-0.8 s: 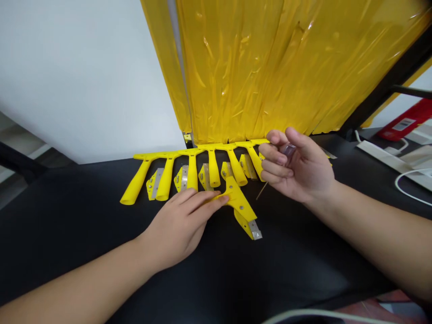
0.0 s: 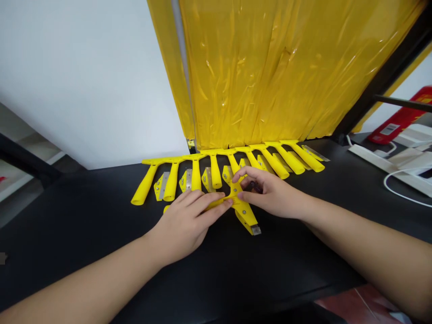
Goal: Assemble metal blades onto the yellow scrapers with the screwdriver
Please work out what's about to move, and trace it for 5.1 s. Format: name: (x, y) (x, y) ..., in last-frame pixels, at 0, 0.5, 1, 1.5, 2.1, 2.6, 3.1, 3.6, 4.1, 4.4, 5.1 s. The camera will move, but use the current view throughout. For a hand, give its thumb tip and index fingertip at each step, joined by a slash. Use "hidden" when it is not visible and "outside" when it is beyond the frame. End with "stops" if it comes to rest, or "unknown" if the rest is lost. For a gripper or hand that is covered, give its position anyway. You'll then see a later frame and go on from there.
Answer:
small screwdriver with purple handle: (253, 186) (249, 191) (256, 191) (255, 187) (252, 195) (261, 185) (255, 191) hidden hidden hidden hidden
yellow scraper handle: (226, 201) (226, 204) (211, 189) (213, 191) (216, 194) (200, 182) (199, 199) (244, 194) (278, 153) (275, 153) (271, 157)
metal blade on yellow plate: (253, 228) (253, 228) (253, 228) (253, 228) (253, 228) (253, 228) (253, 228) (253, 228) (250, 217) (240, 220) (117, 224)
left hand: (208, 214)/(232, 204) (209, 217)/(233, 208) (202, 204)/(219, 192) (204, 206)/(221, 194) (207, 206)/(224, 198) (199, 200)/(212, 185) (206, 196)/(204, 198) (239, 207)/(253, 186) (244, 222)/(257, 218) (233, 225)/(246, 225) (107, 237)/(126, 226)
right hand: (237, 195)/(233, 186) (235, 200)/(234, 198) (243, 203)/(243, 202) (239, 193)/(238, 188) (236, 208)/(232, 203) (244, 195)/(242, 195) (238, 199)/(237, 200) (241, 187)/(246, 187) (276, 142)/(280, 147) (274, 144)/(284, 146) (272, 149)/(276, 149)

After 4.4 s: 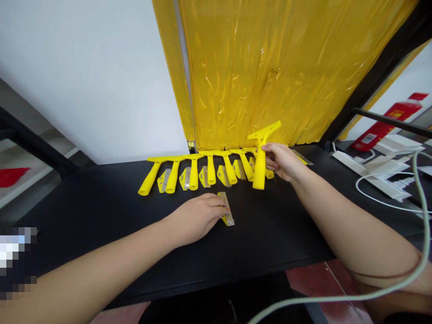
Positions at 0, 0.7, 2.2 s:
yellow scraper handle: (261, 157) (258, 160) (225, 187)
metal blade on yellow plate: (227, 210) (126, 210) (136, 183)
left hand: (222, 214)/(233, 215) (118, 220)/(133, 213) (198, 195)/(202, 186)
right hand: (260, 149)/(268, 151) (258, 153)/(262, 153) (228, 183)/(233, 183)

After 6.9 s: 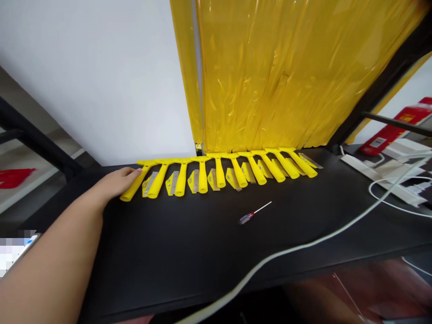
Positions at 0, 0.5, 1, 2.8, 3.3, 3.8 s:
left hand: (144, 170)/(137, 174) (163, 172)/(161, 173) outside (300, 268)/(298, 262) (294, 265)/(287, 254) (293, 270)/(287, 257)

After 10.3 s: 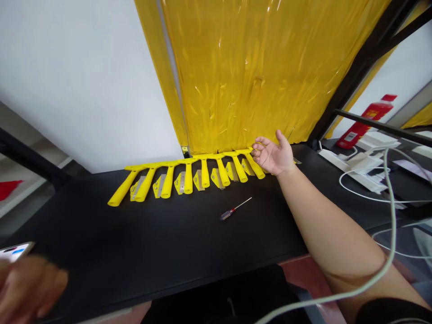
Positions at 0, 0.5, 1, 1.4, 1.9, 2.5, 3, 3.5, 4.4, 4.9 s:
yellow scraper handle: hidden hidden (282, 160) (282, 160) (280, 158) (265, 150) (211, 194) (211, 193) (188, 183) (164, 173)
right hand: (276, 128)/(258, 141) (271, 138)/(273, 141) (290, 155)/(290, 155) (284, 152)/(286, 153) (278, 161)/(282, 157) (257, 145)/(260, 149) (197, 191)/(206, 191) (198, 194)/(207, 189) (208, 185)/(206, 185) (235, 152)/(225, 169)

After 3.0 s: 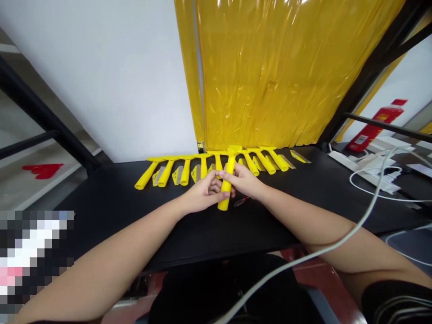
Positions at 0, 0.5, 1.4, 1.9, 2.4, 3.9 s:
yellow scraper handle: (228, 178) (227, 178) (209, 166) (189, 157) (189, 158) (192, 160)
metal blade on yellow plate: (300, 157) (300, 157) (300, 157) (300, 157) (300, 157) (281, 183)
left hand: (230, 196)/(228, 183) (228, 197)/(227, 183) (205, 180)/(214, 176) (187, 166)/(195, 163) (186, 163)/(194, 164) (190, 161)/(199, 166)
right hand: (217, 174)/(223, 176) (217, 177)/(223, 175) (228, 168)/(223, 171) (251, 142)/(241, 157) (255, 141)/(250, 153) (291, 192)/(278, 187)

